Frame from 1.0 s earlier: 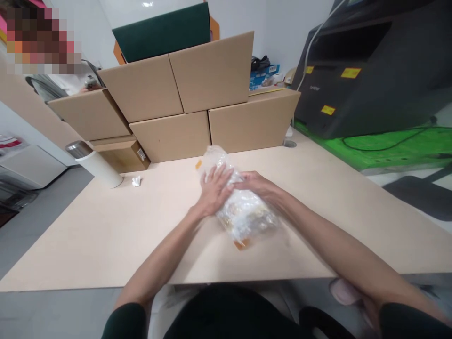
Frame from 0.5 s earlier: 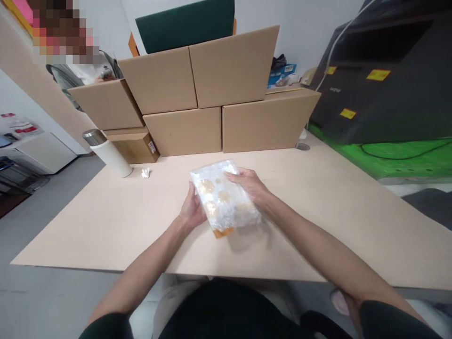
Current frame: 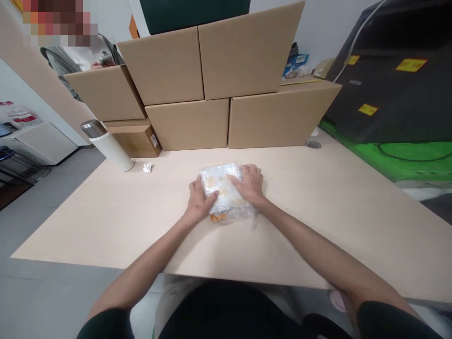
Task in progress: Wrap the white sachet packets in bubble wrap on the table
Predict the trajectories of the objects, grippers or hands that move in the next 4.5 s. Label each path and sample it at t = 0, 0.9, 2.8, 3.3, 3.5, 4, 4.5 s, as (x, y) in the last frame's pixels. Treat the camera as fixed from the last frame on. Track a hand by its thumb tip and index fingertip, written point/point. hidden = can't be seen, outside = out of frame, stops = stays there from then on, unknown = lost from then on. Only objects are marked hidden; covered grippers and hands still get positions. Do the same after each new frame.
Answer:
white sachet packet with yellow dots: (225, 188) (224, 190) (196, 189) (202, 195) (202, 195) (203, 198) (187, 199)
clear bubble wrap sheet: (227, 193) (226, 194) (227, 191) (219, 195) (213, 196) (219, 197) (235, 194)
left hand: (217, 192)/(201, 175) (213, 206)/(208, 173) (177, 197)/(171, 190) (158, 206)/(143, 199) (144, 214)/(121, 205) (185, 202)/(182, 209) (164, 202)/(164, 207)
right hand: (229, 175)/(237, 170) (233, 199)/(235, 168) (280, 165)/(278, 161) unknown

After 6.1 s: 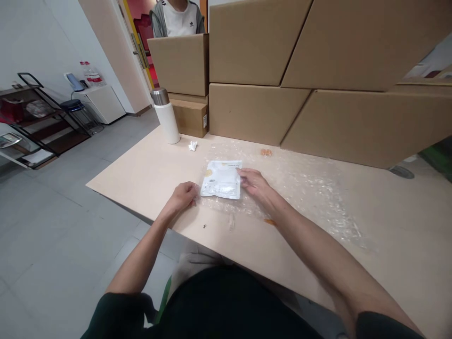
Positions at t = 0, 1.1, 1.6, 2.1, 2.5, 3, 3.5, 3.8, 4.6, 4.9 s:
white sachet packet with yellow dots: hidden (218, 175) (214, 176) (256, 178) (253, 187) (275, 177) (312, 194) (311, 191) (320, 213) (288, 193)
clear bubble wrap sheet: (272, 186) (273, 187) (272, 186) (285, 186) (291, 185) (305, 184) (315, 191) (313, 187) (321, 223) (287, 198)
left hand: (200, 190)/(198, 194) (201, 186)/(201, 188) (201, 187)/(195, 187) (258, 200)/(264, 196) (275, 216)/(276, 205) (277, 188)/(258, 165) (334, 230)/(332, 212) (330, 229)/(328, 211) (283, 163)/(298, 180) (286, 183)/(272, 170)

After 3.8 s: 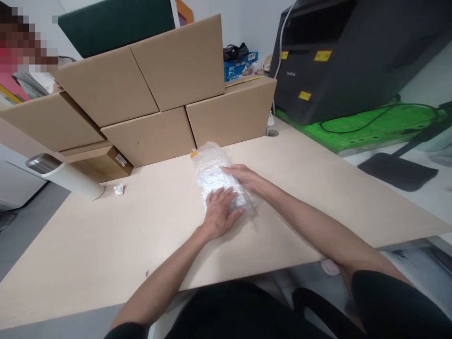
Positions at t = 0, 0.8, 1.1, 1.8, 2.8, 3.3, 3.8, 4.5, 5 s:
white sachet packet with yellow dots: (221, 186) (214, 211) (207, 198) (201, 196) (204, 195) (206, 196) (204, 196) (205, 196) (173, 204)
clear bubble wrap sheet: (221, 183) (216, 220) (206, 204) (200, 200) (204, 198) (205, 197) (204, 197) (205, 197) (196, 199)
left hand: (242, 210)/(239, 195) (163, 192)/(198, 189) (193, 195)/(188, 185) (185, 195)/(185, 188) (199, 215)/(188, 184) (195, 222)/(185, 186) (193, 219)/(186, 186) (208, 223)/(203, 192) (156, 199)/(158, 189)
right hand: (219, 169)/(224, 172) (207, 185)/(212, 179) (203, 176)/(211, 171) unknown

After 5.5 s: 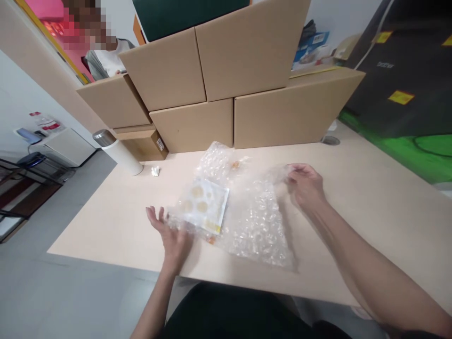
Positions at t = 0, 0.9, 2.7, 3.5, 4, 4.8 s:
white sachet packet with yellow dots: (204, 204) (209, 214) (174, 221) (195, 218) (208, 205) (252, 185)
clear bubble wrap sheet: (233, 207) (224, 208) (230, 206) (222, 202) (234, 195) (246, 179)
left hand: (186, 219)/(147, 207) (169, 227)/(171, 228) (151, 230)/(155, 234) (186, 232)/(195, 225) (228, 226)/(227, 219) (259, 201)/(260, 187)

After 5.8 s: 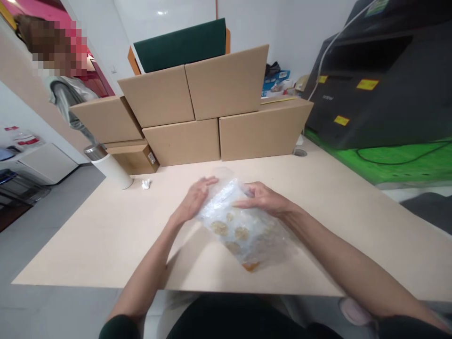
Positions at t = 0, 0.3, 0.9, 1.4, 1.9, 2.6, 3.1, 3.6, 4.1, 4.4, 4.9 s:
white sachet packet with yellow dots: (237, 220) (230, 207) (226, 197) stops
clear bubble wrap sheet: (240, 222) (233, 213) (229, 204) stops
left hand: (210, 187)/(219, 182) (199, 192)/(214, 189) (216, 198)/(207, 184) (217, 224)/(210, 188) (217, 227)/(210, 189) (217, 230)/(208, 192) (218, 229)/(209, 192) (218, 227)/(210, 190) stops
right hand: (235, 205)/(235, 201) (230, 184)/(233, 183) (229, 192)/(227, 182) (242, 215)/(236, 185) (241, 215)/(236, 186) (234, 213)/(242, 193) (233, 213)/(243, 193) (228, 211)/(245, 187) (240, 224)/(235, 193) stops

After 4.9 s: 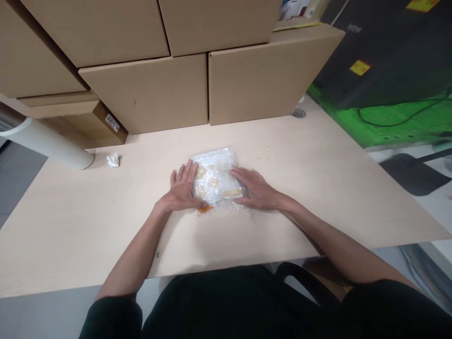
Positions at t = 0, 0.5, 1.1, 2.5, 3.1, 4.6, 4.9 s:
white sachet packet with yellow dots: (217, 176) (216, 177) (218, 178) (210, 179) (168, 198) (176, 206) (177, 207)
clear bubble wrap sheet: (218, 182) (218, 183) (219, 183) (219, 186) (205, 200) (210, 197) (206, 197)
left hand: (207, 205)/(197, 163) (209, 201)/(196, 161) (205, 194)/(191, 160) (183, 180)/(185, 160) (150, 212)/(139, 203) (156, 213)/(154, 223) (156, 215)/(155, 224)
right hand: (234, 200)/(228, 170) (233, 193)/(229, 163) (232, 171)/(233, 152) (233, 176)/(232, 162) (255, 160)/(259, 151) (260, 150)/(265, 146) (248, 173)/(248, 171)

